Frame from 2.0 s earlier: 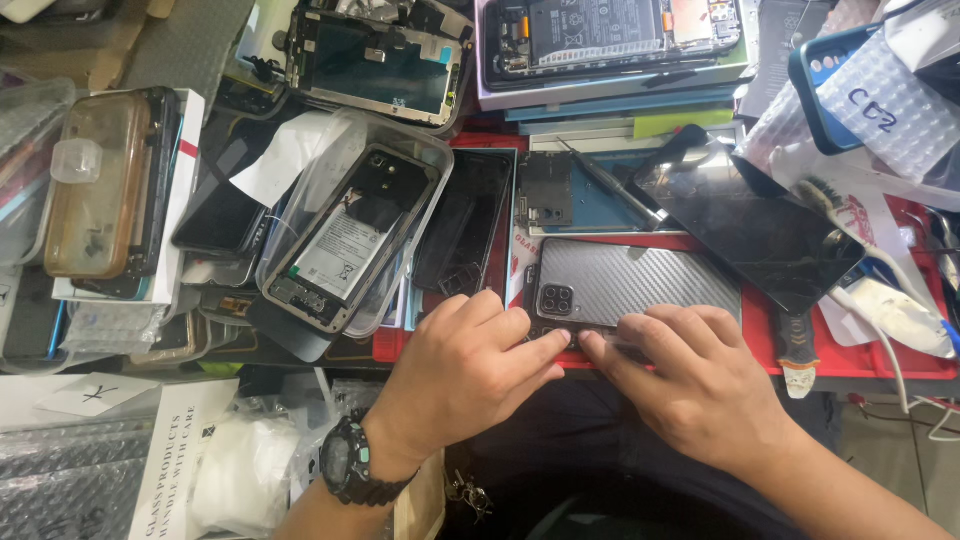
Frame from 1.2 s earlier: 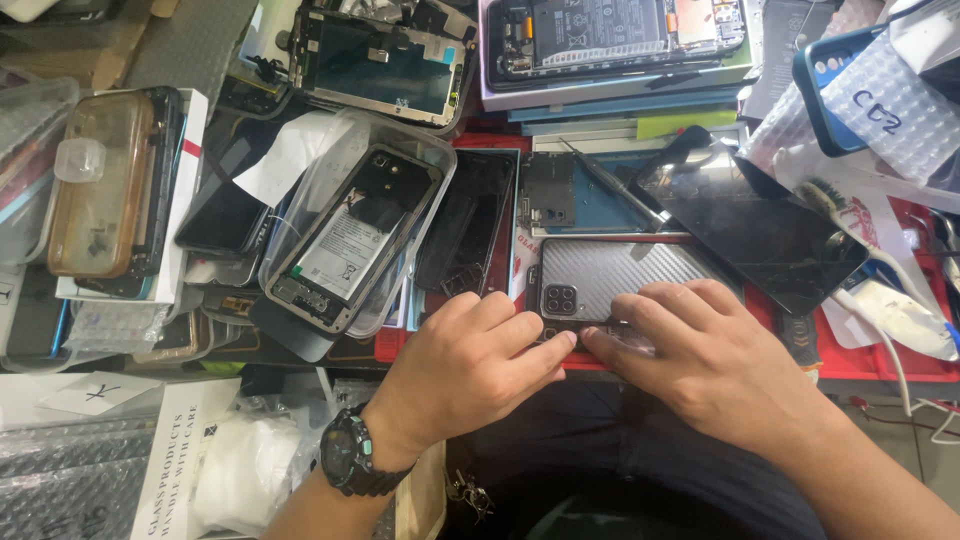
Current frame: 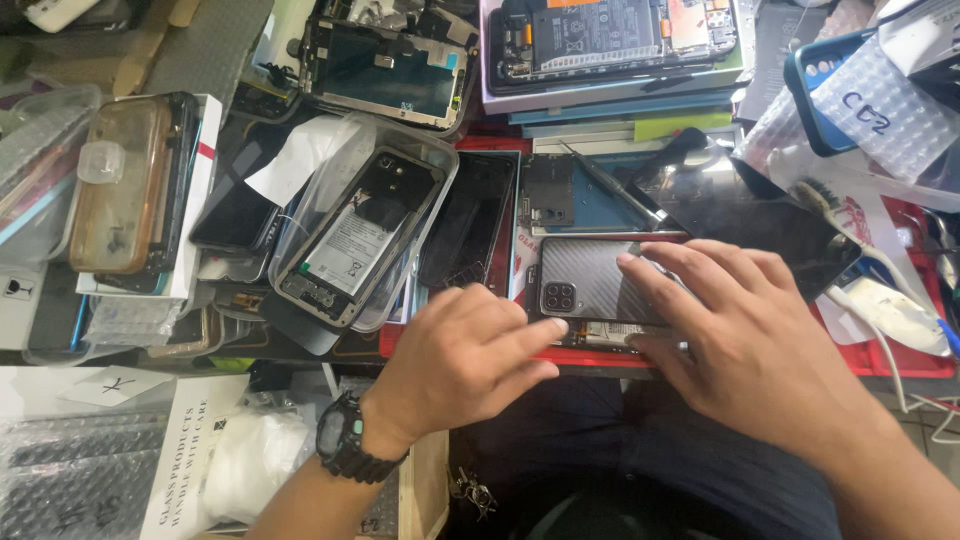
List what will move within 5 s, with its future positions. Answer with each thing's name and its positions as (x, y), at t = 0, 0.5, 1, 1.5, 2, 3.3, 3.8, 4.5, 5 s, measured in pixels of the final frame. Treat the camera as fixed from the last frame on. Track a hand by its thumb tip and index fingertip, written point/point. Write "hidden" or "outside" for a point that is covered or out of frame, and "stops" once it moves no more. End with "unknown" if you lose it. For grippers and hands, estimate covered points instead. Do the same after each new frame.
black Samsung smartphone: (618, 336) (629, 331) (630, 327) (602, 318) (602, 313) (606, 343) (628, 355) (630, 380) (638, 362)
dark phone back cover: (630, 282) (631, 277) (630, 278) (601, 300) (602, 307) (652, 331) (634, 350) (629, 373) (638, 355)
left hand: (557, 373)/(561, 327) (553, 334)/(532, 279) (544, 307)/(546, 283) (520, 359)/(529, 280) (522, 340)/(540, 258) (639, 427)/(557, 262) (641, 435)/(570, 270) (670, 435)/(577, 306) (599, 387)/(600, 348)
right hand: (644, 349)/(630, 255) (691, 344)/(683, 313) (733, 349)/(704, 298) (665, 368)/(659, 297) (651, 369)/(639, 284) (664, 439)/(676, 302) (654, 458)/(633, 342) (690, 428)/(661, 364) (690, 387)/(681, 343)

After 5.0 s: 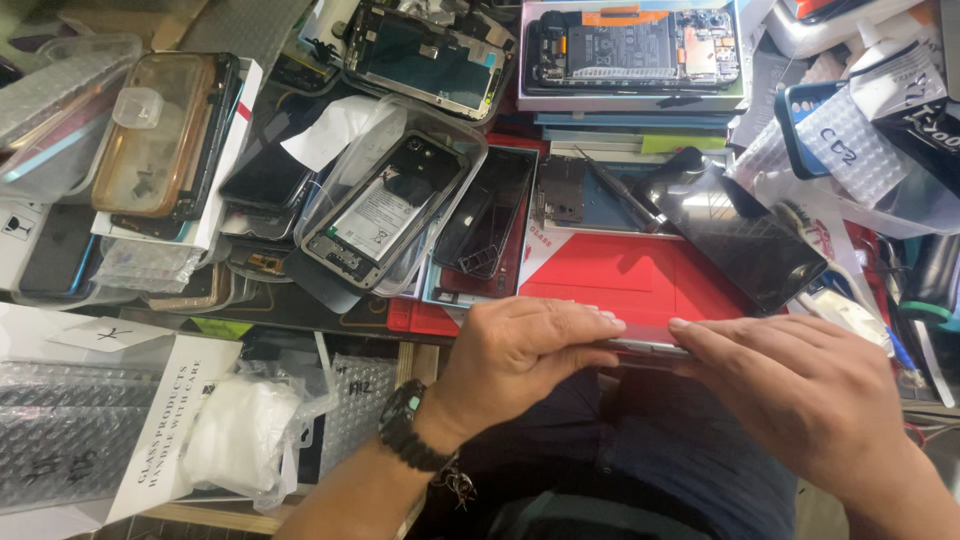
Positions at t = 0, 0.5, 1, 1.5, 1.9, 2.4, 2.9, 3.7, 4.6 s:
black Samsung smartphone: (648, 342) (648, 341) (630, 308) (625, 311) (624, 321) (677, 360) (671, 338) (678, 335) (622, 318)
dark phone back cover: (648, 336) (648, 334) (630, 304) (628, 307) (628, 317) (649, 324) (671, 332) (679, 329) (622, 314)
left hand: (611, 362)/(617, 324) (592, 350)/(596, 316) (656, 377)/(521, 235) (648, 364)/(556, 216) (643, 371)/(568, 236) (654, 381)/(672, 338) (651, 350)/(648, 331) (646, 343)/(653, 327) (594, 331)/(600, 300)
right hand: (690, 371)/(688, 328) (696, 383)/(683, 326) (692, 352)/(715, 319) (678, 392)/(646, 319) (667, 408)/(643, 320) (672, 384)/(664, 336) (686, 358)/(689, 327) (698, 375)/(704, 335) (649, 336)/(647, 312)

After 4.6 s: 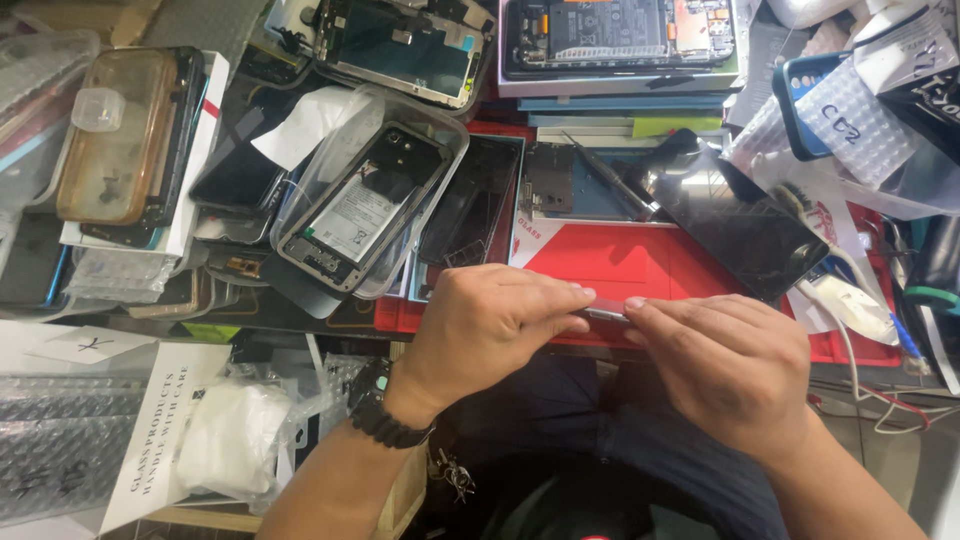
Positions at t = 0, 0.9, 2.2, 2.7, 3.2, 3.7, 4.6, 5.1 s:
black Samsung smartphone: (609, 312) (649, 312) (616, 327) (672, 330) (675, 336) (673, 348) (660, 369) (636, 393)
dark phone back cover: (609, 307) (649, 312) (616, 327) (672, 333) (675, 340) (673, 350) (660, 369) (636, 393)
left hand: (581, 326)/(586, 294) (555, 320)/(572, 288) (555, 343)/(560, 310) (637, 352)/(633, 320) (638, 352)/(635, 327) (613, 347)/(609, 317) (567, 381)/(576, 358) (555, 384)/(554, 324)
right hand: (637, 329)/(634, 305) (641, 378)/(666, 346) (650, 348)/(655, 297) (713, 349)/(715, 316) (718, 353)/(720, 317) (739, 370)/(733, 333) (757, 402)/(731, 364) (690, 445)/(687, 419)

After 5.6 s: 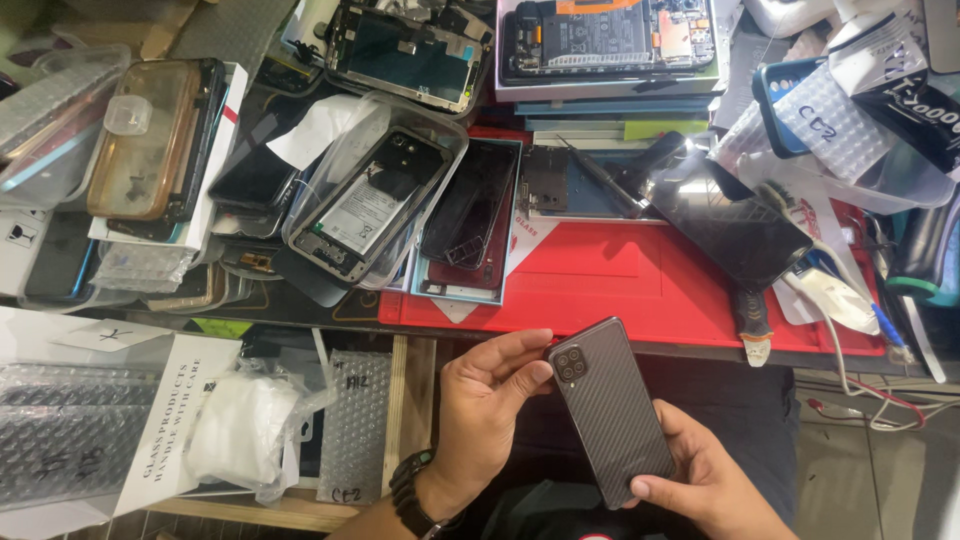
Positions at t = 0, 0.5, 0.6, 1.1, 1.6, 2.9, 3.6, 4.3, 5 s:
black Samsung smartphone: (614, 411) (620, 422) (619, 428) (617, 426) (618, 428) (625, 431) (634, 435) (638, 438) (649, 445)
dark phone back cover: (614, 411) (620, 422) (619, 428) (617, 426) (618, 428) (625, 431) (634, 435) (638, 438) (649, 445)
carbon-pattern protective film: hidden hidden hidden hidden hidden (625, 431) (639, 414) (647, 415) (637, 497)
left hand: (548, 366)/(549, 334) (575, 381)/(578, 348) (579, 382)/(583, 358) (585, 377)/(579, 357) (582, 367)/(570, 361) (600, 387)/(590, 385) (618, 443)/(615, 437) (625, 424)/(637, 409) outside
right hand: (632, 487)/(616, 431) (692, 428)/(596, 425) (669, 421)/(597, 409) (668, 427)/(605, 404) (667, 431)/(613, 404) (676, 425)/(610, 410) (677, 432)/(613, 424) (682, 429)/(613, 422) (712, 408)/(607, 410)

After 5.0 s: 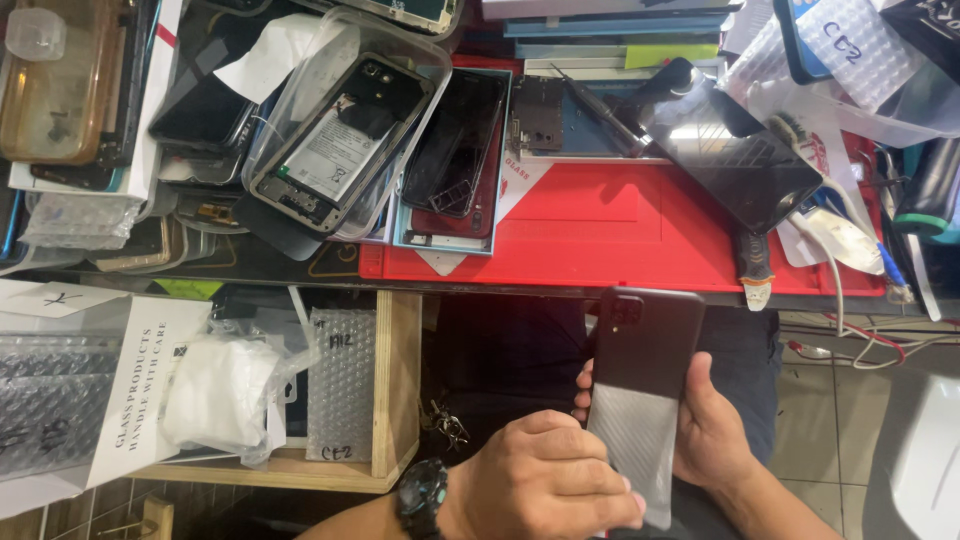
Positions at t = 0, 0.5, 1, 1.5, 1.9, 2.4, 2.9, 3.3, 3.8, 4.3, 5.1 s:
black Samsung smartphone: (642, 390) (746, 354) (839, 331) (945, 312) (849, 350) (799, 362) (807, 360) (754, 369) (692, 403) (654, 409) (648, 391)
dark phone back cover: (642, 390) (746, 354) (839, 331) (945, 312) (849, 350) (799, 362) (807, 360) (754, 369) (692, 403) (654, 409) hidden
carbon-pattern protective film: (633, 442) (695, 470) (726, 483) (627, 424) (639, 322) (619, 335) hidden hidden hidden hidden hidden
left hand: (628, 514)/(637, 510) outside outside (611, 437)/(623, 429) (620, 354)/(638, 337) (590, 327)/(601, 314) (626, 356)/(615, 343) (735, 452)/(735, 321) (669, 374)/(663, 291) (661, 373)/(651, 323) (624, 377)/(621, 325)
right hand: (707, 350)/(599, 356) (863, 362)/(680, 326) outside/(778, 286) outside/(911, 288) outside/(817, 316) (912, 364)/(753, 323) (923, 370)/(756, 322) (846, 367)/(730, 327) (772, 381)/(652, 382) (722, 391)/(613, 388) (680, 439)/(626, 352)

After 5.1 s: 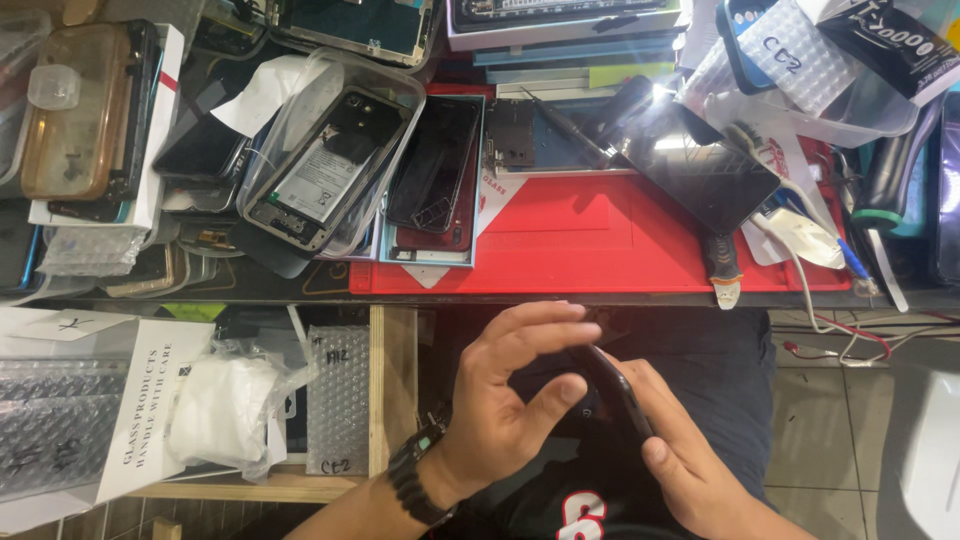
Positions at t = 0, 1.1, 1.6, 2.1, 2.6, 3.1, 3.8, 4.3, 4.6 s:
black Samsung smartphone: (624, 402) (619, 394) (632, 371) (661, 353) (659, 364) (657, 351) (651, 355) (628, 374) (631, 376)
SIM card tray: (430, 213) (430, 213) (485, 249) (546, 290) (616, 335) (611, 339) hidden hidden hidden
left hand: (585, 386)/(584, 337) (555, 384)/(559, 339) (435, 213)/(423, 201) (445, 213)/(427, 215) (603, 346)/(594, 337) (603, 345)/(588, 347) (603, 353)/(587, 332) (565, 372)/(573, 331) (570, 371)/(570, 335)
right hand: (653, 448)/(605, 365) (607, 410)/(638, 359) (614, 396)/(666, 330) (639, 409)/(666, 323) (647, 400)/(659, 324) (629, 400)/(671, 326) (615, 395)/(689, 324) (611, 424)/(660, 336) (609, 426)/(663, 337)

